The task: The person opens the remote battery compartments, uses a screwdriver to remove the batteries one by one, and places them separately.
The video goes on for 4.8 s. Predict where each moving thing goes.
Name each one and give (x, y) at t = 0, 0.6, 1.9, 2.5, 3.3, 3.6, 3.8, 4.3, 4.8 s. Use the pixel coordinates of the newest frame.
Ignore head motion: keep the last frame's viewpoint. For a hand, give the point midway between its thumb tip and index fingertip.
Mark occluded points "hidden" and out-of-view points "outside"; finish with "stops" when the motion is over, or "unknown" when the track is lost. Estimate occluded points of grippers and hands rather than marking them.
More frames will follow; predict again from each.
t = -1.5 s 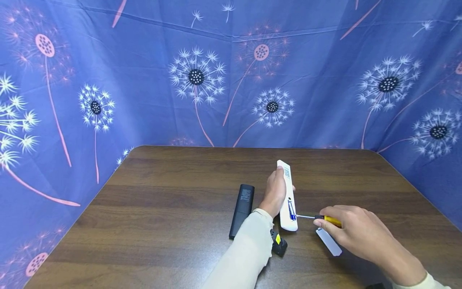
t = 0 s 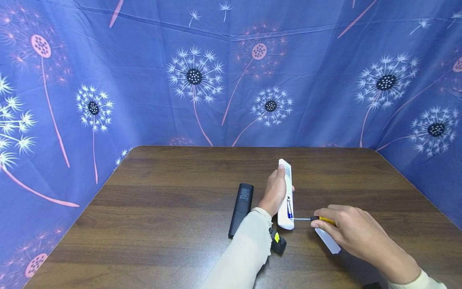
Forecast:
yellow-handled screwdriver: (329, 221) (330, 221) (333, 223) (333, 219) (330, 210) (328, 207) (326, 206) (324, 204) (321, 200)
blue battery: (290, 209) (291, 209) (301, 221) stops
right hand: (318, 225) (320, 224) (323, 228) (322, 222) (317, 209) (316, 206) (315, 204) (312, 201) (310, 200)

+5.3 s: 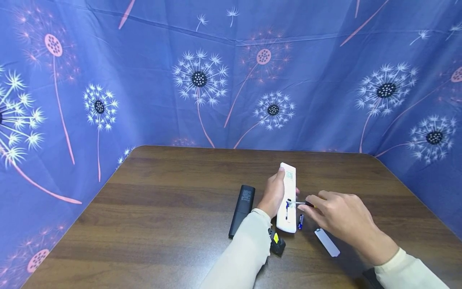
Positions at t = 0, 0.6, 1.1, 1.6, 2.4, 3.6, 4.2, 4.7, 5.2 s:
yellow-handled screwdriver: (324, 206) (324, 211) (324, 211) (325, 212) (326, 214) (332, 215) stops
blue battery: (287, 211) (287, 213) (287, 214) (288, 213) (288, 213) (293, 213) (291, 254) stops
right hand: (314, 208) (317, 212) (318, 214) (318, 215) (318, 214) (323, 216) (325, 218) stops

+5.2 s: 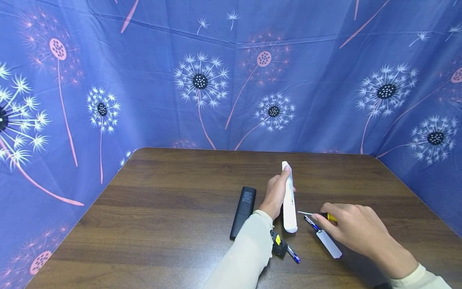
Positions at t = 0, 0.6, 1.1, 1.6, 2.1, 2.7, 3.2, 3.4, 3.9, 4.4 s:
yellow-handled screwdriver: (334, 218) (335, 218) (332, 211) (329, 206) (334, 202) (341, 205) (350, 209) (353, 211) (358, 212) (360, 215)
right hand: (324, 221) (325, 221) (321, 211) (321, 204) (328, 202) (337, 205) (345, 208) (348, 210) (353, 212) (360, 215)

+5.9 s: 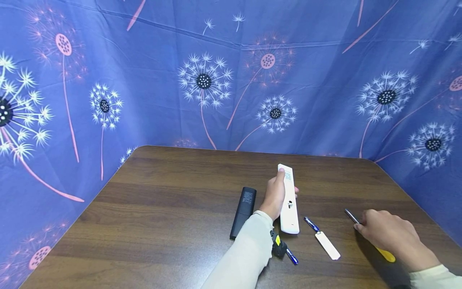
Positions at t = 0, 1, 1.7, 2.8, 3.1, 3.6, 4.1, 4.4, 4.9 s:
white remote control: (289, 198) (288, 199) (288, 199) (288, 200) (289, 198) (290, 199) (290, 203) (289, 206) (291, 210)
left hand: (292, 175) (291, 175) (290, 175) (290, 175) (291, 174) (288, 174) (282, 175) (279, 178) (274, 182)
right hand: (368, 231) (344, 216) (300, 205) (294, 201) (295, 199) (296, 199) (296, 201) (293, 206) (295, 210)

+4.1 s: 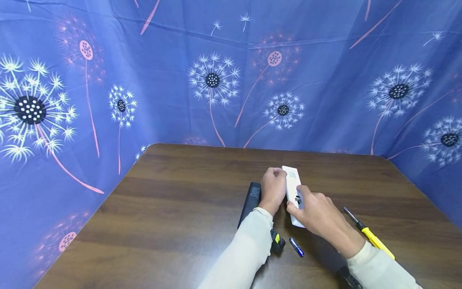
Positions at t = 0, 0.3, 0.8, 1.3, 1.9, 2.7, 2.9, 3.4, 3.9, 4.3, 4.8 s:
white remote control: (295, 197) (294, 200) (296, 204) stops
black remote control: (250, 205) (250, 205) (250, 205) (250, 205) (250, 205) (252, 209) (252, 208) (250, 206) (254, 200) (258, 194) (265, 189)
left hand: (288, 170) (285, 173) (280, 177) (256, 170) (255, 186) (262, 206) (262, 207) (260, 203) (262, 194) (265, 187) (264, 177)
right hand: (301, 196) (299, 200) (301, 205) (301, 205) (298, 209) (299, 208) (298, 206) (286, 205) (270, 208) (265, 206) (271, 197)

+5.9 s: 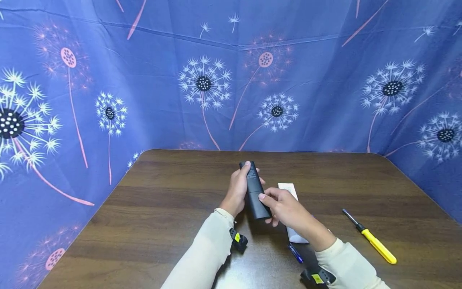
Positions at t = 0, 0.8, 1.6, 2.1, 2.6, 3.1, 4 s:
black remote control: (256, 190) (258, 195) (256, 195) (256, 197) (256, 199) (255, 198) (246, 192)
left hand: (258, 166) (263, 168) (259, 169) (257, 171) (256, 172) (254, 169) (242, 166)
right hand: (263, 199) (259, 194) (257, 197) (255, 199) (257, 199) (254, 200) (248, 204)

